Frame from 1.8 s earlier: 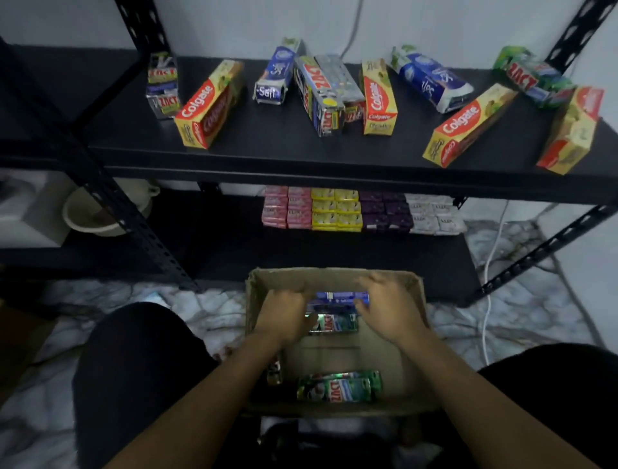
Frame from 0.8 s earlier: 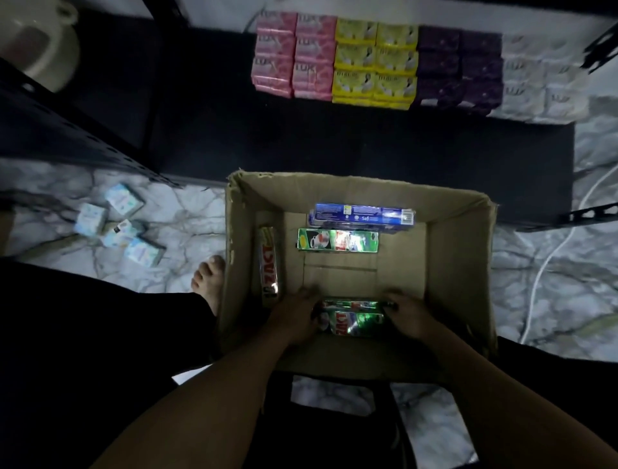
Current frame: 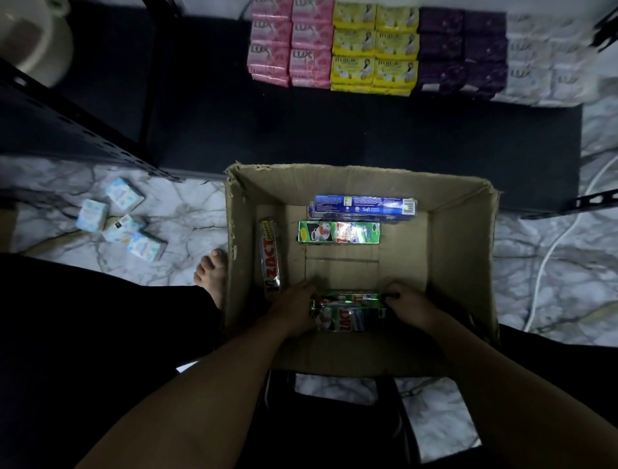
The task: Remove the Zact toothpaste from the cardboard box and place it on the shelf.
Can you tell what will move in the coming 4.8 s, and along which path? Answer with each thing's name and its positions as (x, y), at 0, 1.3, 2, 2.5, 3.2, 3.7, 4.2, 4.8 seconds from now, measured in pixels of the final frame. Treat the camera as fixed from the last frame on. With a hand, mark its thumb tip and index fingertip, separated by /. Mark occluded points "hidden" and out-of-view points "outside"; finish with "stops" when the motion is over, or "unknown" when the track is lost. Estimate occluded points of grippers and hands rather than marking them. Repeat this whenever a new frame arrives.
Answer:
green Zact toothpaste box: (348, 319) (331, 314) (327, 254) hidden hidden hidden hidden hidden
green Zact toothpaste box: (350, 300) (359, 301) (410, 260) outside hidden hidden hidden hidden
left hand: (319, 325)/(317, 296) (315, 311)/(321, 291) (329, 258)/(328, 231) unknown
right hand: (386, 298)/(381, 297) (384, 323)/(384, 304) (423, 273)/(437, 246) unknown

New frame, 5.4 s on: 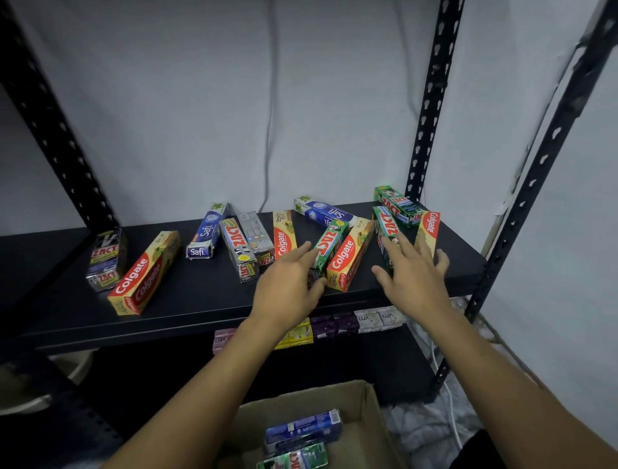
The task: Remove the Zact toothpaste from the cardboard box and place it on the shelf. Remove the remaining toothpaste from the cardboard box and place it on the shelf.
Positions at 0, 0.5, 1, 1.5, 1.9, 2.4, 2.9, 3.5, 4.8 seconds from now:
green Zact toothpaste box: (328, 246) (308, 271) stops
green Zact toothpaste box: (294, 459) (294, 459) (294, 459) (294, 459) (243, 400) (259, 418) (251, 427) (208, 458) (146, 289)
blue Safi toothpaste box: (301, 442) (301, 442) (301, 442) (301, 442) (305, 456) outside (318, 457) (307, 415) (305, 235)
left hand: (326, 277)/(316, 241) (289, 373)/(282, 346) outside outside outside outside outside (258, 459)/(262, 439) (172, 306)/(158, 287)
right hand: (376, 265)/(386, 237) (326, 364)/(328, 343) (322, 452)/(318, 425) (328, 442)/(320, 413) (338, 449)/(335, 434) outside outside/(336, 462) (325, 439)/(321, 408) (302, 252)/(316, 224)

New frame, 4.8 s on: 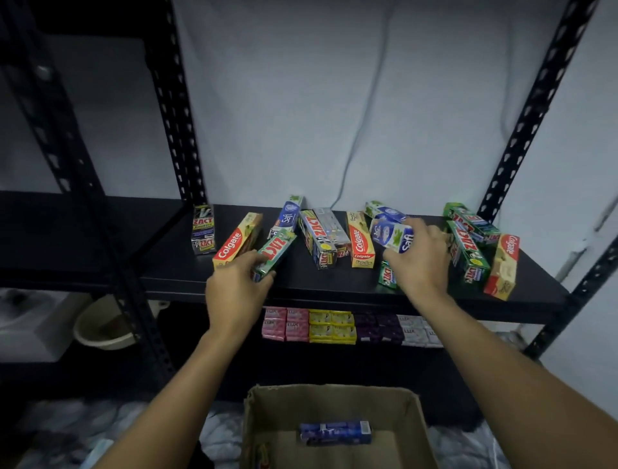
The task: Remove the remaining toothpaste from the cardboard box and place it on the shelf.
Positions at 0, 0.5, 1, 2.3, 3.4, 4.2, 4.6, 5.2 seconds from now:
green Zact toothpaste box: (273, 252) (284, 248) (295, 254) (298, 261) stops
blue Safi toothpaste box: (392, 234) (377, 227) (379, 238) (384, 256) stops
blue Safi toothpaste box: (334, 432) (334, 432) (334, 432) (334, 432) (331, 430) (333, 447) (334, 444) (351, 397)
black Zact Smokers toothpaste box: (262, 456) (262, 456) (262, 456) (262, 456) outside outside (301, 467) (288, 405)
left hand: (273, 274)/(264, 256) (284, 270)/(275, 251) (301, 285)/(292, 249) (308, 409)/(306, 394) outside outside outside (289, 418)/(279, 394)
right hand: (389, 248)/(405, 225) (360, 240)/(375, 221) (384, 263)/(392, 247) (355, 408)/(351, 383) (355, 454)/(349, 423) (359, 455)/(355, 434) (352, 450)/(350, 440) (369, 400)/(361, 374)

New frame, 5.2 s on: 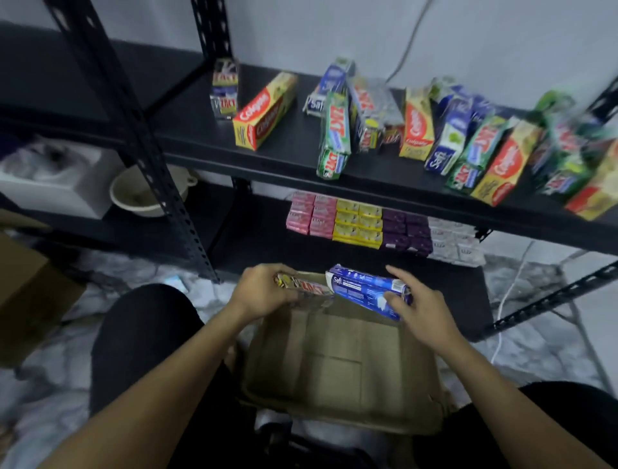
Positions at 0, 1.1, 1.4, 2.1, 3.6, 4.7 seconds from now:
blue Safi toothpaste box: (369, 290) (487, 97) (456, 102) (405, 105) (414, 91) (414, 91)
black Zact Smokers toothpaste box: (304, 286) (277, 66) (299, 95) (304, 100) (306, 135) (306, 135)
black Zact Smokers toothpaste box: (225, 88) (225, 88) (225, 88) (225, 88) (225, 88) (246, 81)
left hand: (303, 297)/(296, 275) (286, 78)/(258, 47) (315, 109)/(289, 94) (310, 104)/(296, 91) (197, 100)/(198, 99) (201, 102)/(204, 99)
right hand: (387, 296)/(384, 270) (545, 67)/(551, 50) (467, 91)/(487, 72) (396, 119)/(426, 76) (270, 93)/(271, 69) (253, 87)/(255, 73)

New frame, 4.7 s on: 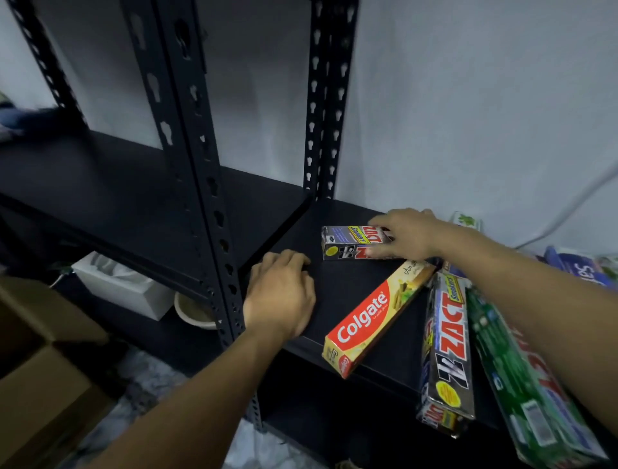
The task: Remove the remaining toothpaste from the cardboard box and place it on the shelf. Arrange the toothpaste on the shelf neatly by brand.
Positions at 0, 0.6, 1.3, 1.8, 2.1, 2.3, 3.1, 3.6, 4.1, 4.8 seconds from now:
green Zact toothpaste box: (529, 382) (529, 382) (529, 382) (529, 382) (529, 382) (529, 382) (529, 382) (529, 382) (503, 336) (486, 324)
black Zact Smokers toothpaste box: (447, 348) (447, 348) (447, 348) (447, 348) (447, 348) (447, 348) (447, 348) (447, 348) (447, 348) (454, 334)
black Zact Smokers toothpaste box: (357, 243) (362, 219) (359, 210) stops
red and yellow Colgate toothpaste box: (377, 314) (377, 314) (377, 314) (377, 314) (377, 314) (377, 314) (377, 314) (377, 314) (443, 317) (453, 437)
left hand: (304, 269)/(306, 259) (305, 269)/(307, 258) (305, 270)/(307, 260) (305, 270)/(308, 259) (305, 270)/(308, 259) (306, 269)/(308, 258) (305, 269)/(307, 258) (309, 271)/(307, 262) (457, 318)/(435, 278) (468, 391)/(453, 341)
right hand: (365, 251)/(365, 229) (381, 232)/(392, 214) (382, 227)/(399, 200) (386, 228)/(404, 208) (386, 227)/(403, 208) (385, 226)/(403, 208) (384, 228)/(405, 204) (466, 271)/(477, 231) (504, 460)/(496, 395) (535, 454)/(508, 395)

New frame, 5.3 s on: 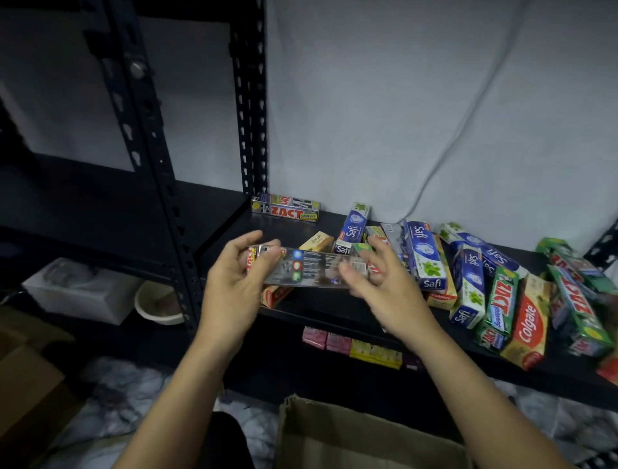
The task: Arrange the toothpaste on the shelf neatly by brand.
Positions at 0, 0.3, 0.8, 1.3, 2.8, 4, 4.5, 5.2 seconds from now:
black Zact Smokers toothpaste box: (307, 268) (292, 250) (247, 242) (269, 257) (279, 224) (280, 218) stops
red and yellow Colgate toothpaste box: (287, 289) (287, 289) (288, 271) (340, 280) (342, 289) stops
left hand: (273, 246)/(264, 233) (252, 230)/(263, 241) (226, 250)/(221, 240) (253, 279)/(241, 251) (246, 222)/(238, 218) (241, 221)/(242, 207) (245, 222)/(242, 207) (249, 220)/(244, 207)
right hand: (342, 264)/(363, 234) (319, 229)/(333, 220) (285, 256)/(286, 265) (321, 264)/(329, 270) (310, 227)/(315, 225) (310, 224)/(310, 222) stops

